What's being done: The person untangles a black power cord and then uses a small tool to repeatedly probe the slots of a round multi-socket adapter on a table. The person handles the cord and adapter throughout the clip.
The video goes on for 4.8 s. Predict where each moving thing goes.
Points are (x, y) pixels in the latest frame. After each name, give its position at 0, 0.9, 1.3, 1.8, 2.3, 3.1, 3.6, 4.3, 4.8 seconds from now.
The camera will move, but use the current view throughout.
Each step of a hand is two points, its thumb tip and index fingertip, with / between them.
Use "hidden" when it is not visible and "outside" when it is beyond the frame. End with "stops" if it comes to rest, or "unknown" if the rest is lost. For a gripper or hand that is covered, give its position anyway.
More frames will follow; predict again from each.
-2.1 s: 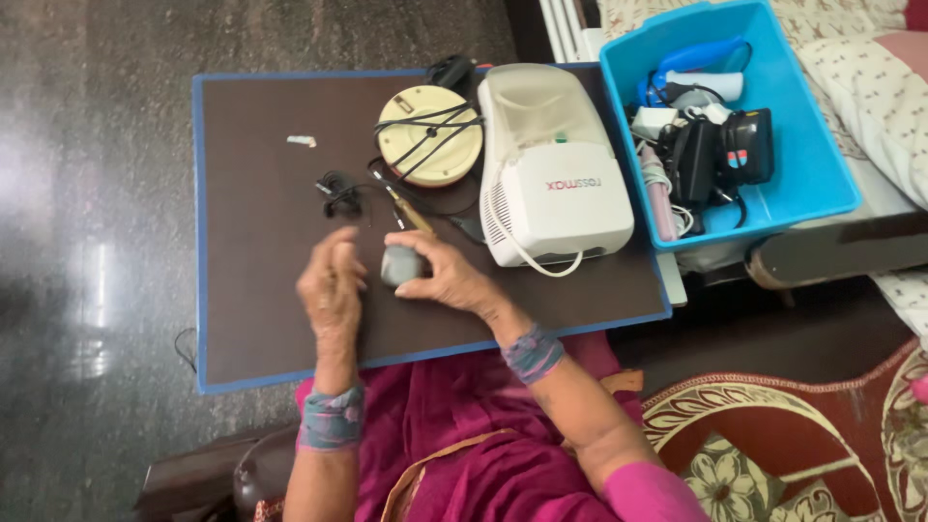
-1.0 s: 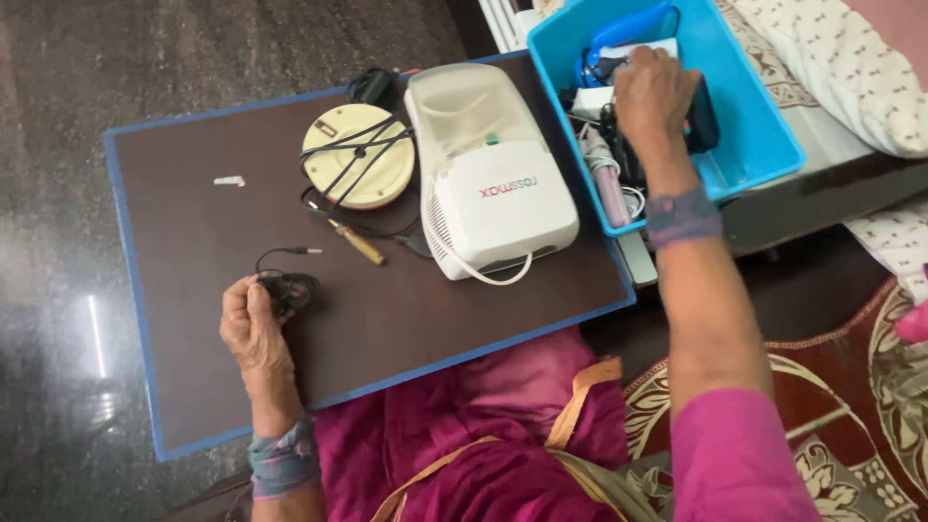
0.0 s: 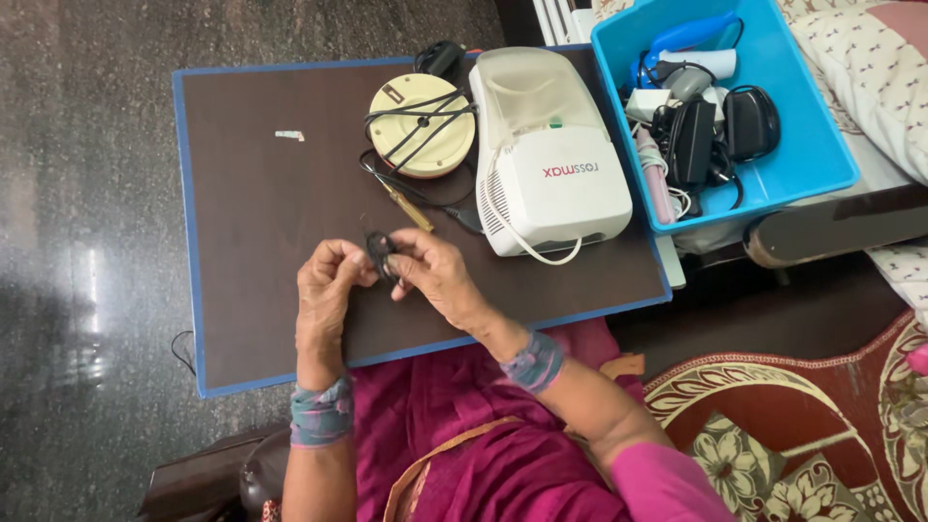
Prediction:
thin black earphone cord: (378, 255) (355, 253) (334, 255) (336, 242) (354, 270) (359, 248) (374, 255) (382, 261) (366, 255)
left hand: (362, 251)/(362, 250) (352, 257)/(357, 230) (333, 254)/(330, 233) (317, 247)/(318, 239) (338, 259)/(337, 243) (348, 249)/(348, 238) (364, 257)/(359, 233) (371, 260)/(366, 237) (358, 250)/(343, 229)
right hand: (387, 259)/(379, 241) (395, 283)/(394, 266) (409, 274)/(420, 272) (430, 263)/(436, 259) (378, 282)/(385, 231) (402, 259)/(402, 254) (387, 273)/(378, 248) (406, 252)/(395, 244) (390, 271)/(404, 263)

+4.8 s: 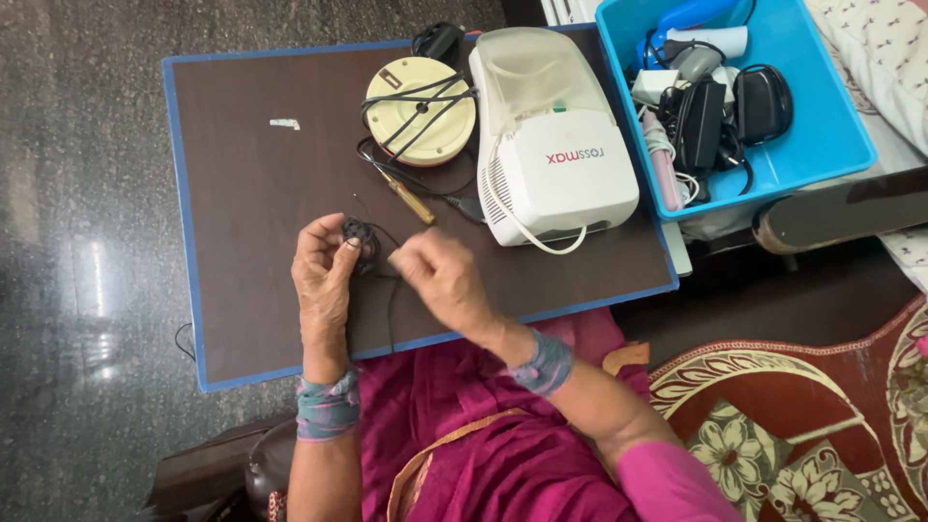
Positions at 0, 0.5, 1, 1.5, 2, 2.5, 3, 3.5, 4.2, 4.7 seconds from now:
thin black earphone cord: (362, 245) (367, 244) (369, 239) (378, 236) (354, 244) (363, 256) (372, 273) (373, 250) (367, 239) (368, 233)
left hand: (354, 241)/(338, 218) (363, 246)/(348, 214) (372, 255)/(359, 213) (376, 251)/(368, 218) (340, 241)/(328, 213) (336, 239)/(343, 224) (292, 239)/(296, 227) (377, 248)/(358, 214) (346, 240)/(349, 235) (329, 230)/(310, 200)
right hand: (386, 261)/(401, 254) (388, 254)/(388, 243) (378, 255)/(379, 246) (385, 237)/(388, 232) (446, 199)/(448, 196) (377, 263)/(376, 236) (442, 199)/(436, 187) (398, 252)/(392, 228) (364, 279)/(385, 230) (408, 244)/(398, 233)

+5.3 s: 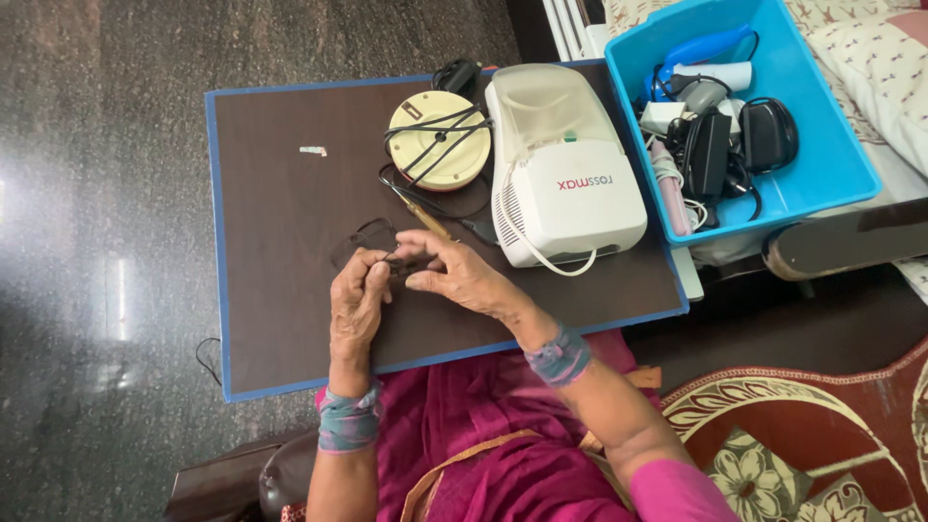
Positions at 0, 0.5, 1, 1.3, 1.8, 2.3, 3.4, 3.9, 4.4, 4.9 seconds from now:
thin black earphone cord: (387, 254) (386, 251) (384, 248) (389, 255) (384, 245) (407, 252) (360, 278) (444, 232) (415, 250) (423, 230)
left hand: (386, 263)/(391, 257) (408, 271)/(402, 250) (401, 270)/(400, 246) (395, 269)/(386, 231) (350, 250)/(349, 241) (376, 240)/(355, 217) (328, 249)/(340, 233) (374, 256)/(363, 228) (412, 280)/(406, 242) (395, 317)/(416, 299)
right hand: (413, 283)/(404, 251) (415, 268)/(415, 253) (412, 265)/(404, 248) (435, 234)/(431, 236) (624, 266)/(616, 266) (550, 297)/(553, 297) (401, 289)/(390, 277) (498, 186)/(478, 182) (444, 218)/(424, 216) (495, 177)/(470, 165)

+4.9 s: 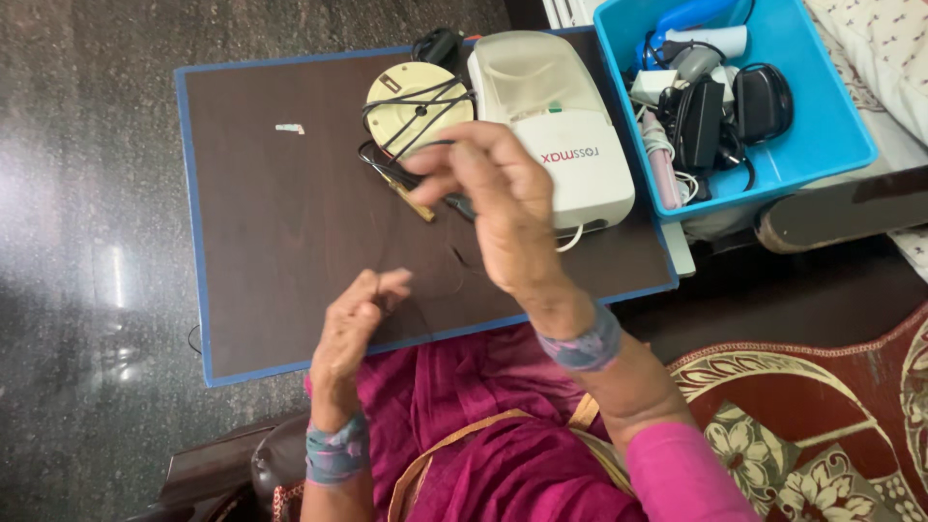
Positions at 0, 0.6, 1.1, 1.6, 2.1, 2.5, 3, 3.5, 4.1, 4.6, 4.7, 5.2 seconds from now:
thin black earphone cord: (396, 210) (329, 274) (299, 281) (483, 286) (349, 257) (289, 242) (360, 249) (448, 328) (518, 357) (470, 355) (486, 358) (443, 301)
left hand: (374, 301)/(395, 282) (244, 275)/(283, 252) (249, 265)/(275, 282) (310, 308)/(307, 269) (158, 224)/(185, 237) (155, 214)/(174, 220) (323, 245)/(330, 248) (435, 344)/(432, 333) (381, 328)/(383, 322) (487, 371)/(485, 354) (484, 365)/(485, 350) (406, 330)/(422, 332)
right hand: (465, 150)/(439, 139) (445, 308)/(446, 287) (559, 259)/(552, 240) (518, 290)/(497, 276) (554, 305)/(534, 300) (578, 286)/(561, 288) (652, 253)/(667, 235) (562, 327)/(552, 324) (806, 346)/(812, 321) (547, 405)/(545, 331) (479, 390)/(473, 327) (497, 272)/(492, 271)

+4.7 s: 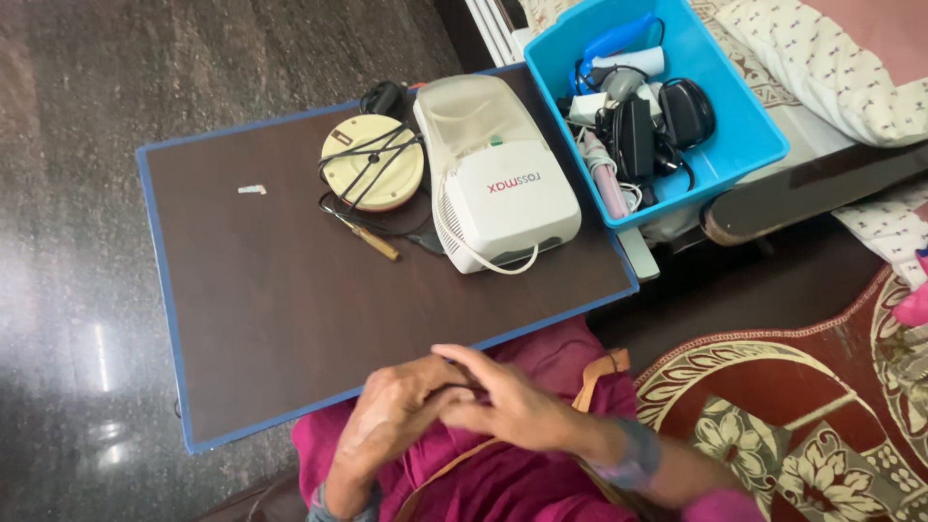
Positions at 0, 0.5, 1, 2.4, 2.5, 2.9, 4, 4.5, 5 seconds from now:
thin black earphone cord: (455, 387) (407, 337) (329, 340) (407, 327) (410, 322) (355, 356) (363, 367) (366, 331) (353, 352)
left hand: (453, 394)/(453, 380) (377, 370)/(394, 370) (328, 349)/(321, 297) (394, 381)/(414, 382) (398, 380)/(417, 381) (351, 382)/(364, 330) (366, 390)/(402, 375) (379, 345)/(392, 317) (340, 359)/(378, 327)
right hand: (451, 420)/(440, 359) (449, 303)/(447, 302) (375, 322)/(369, 334) (430, 274)/(430, 270) (438, 249)/(438, 247) (386, 303)/(382, 312) (369, 333)/(366, 335) (407, 398)/(411, 389) (395, 351)/(395, 367)

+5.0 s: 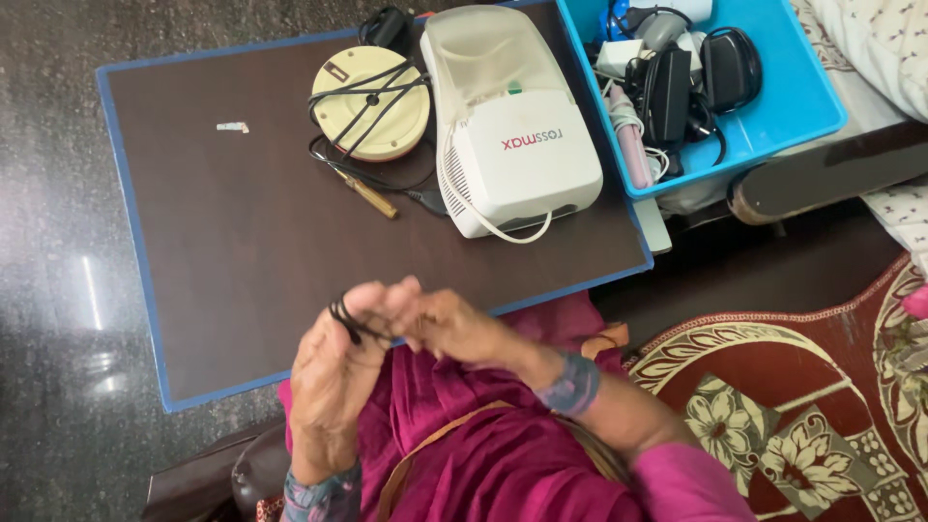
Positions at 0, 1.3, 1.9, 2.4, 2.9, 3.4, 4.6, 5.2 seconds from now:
thin black earphone cord: (349, 319) (292, 305) (381, 376) (341, 315) (415, 374) (324, 240) (301, 188) (303, 192)
left hand: (336, 329)/(379, 295) (297, 309)/(317, 271) (363, 399)/(416, 391) (351, 326)/(377, 300) (409, 393)/(440, 401) (299, 247)/(331, 263) (264, 167)/(271, 165) (272, 166)/(282, 168)
right hand: (395, 319)/(393, 335) (418, 382)/(410, 379) (398, 327)/(395, 340) (435, 388)/(426, 381) (421, 327)/(406, 320) (353, 238)/(344, 238) (320, 168)/(302, 168) (310, 181)/(299, 178)

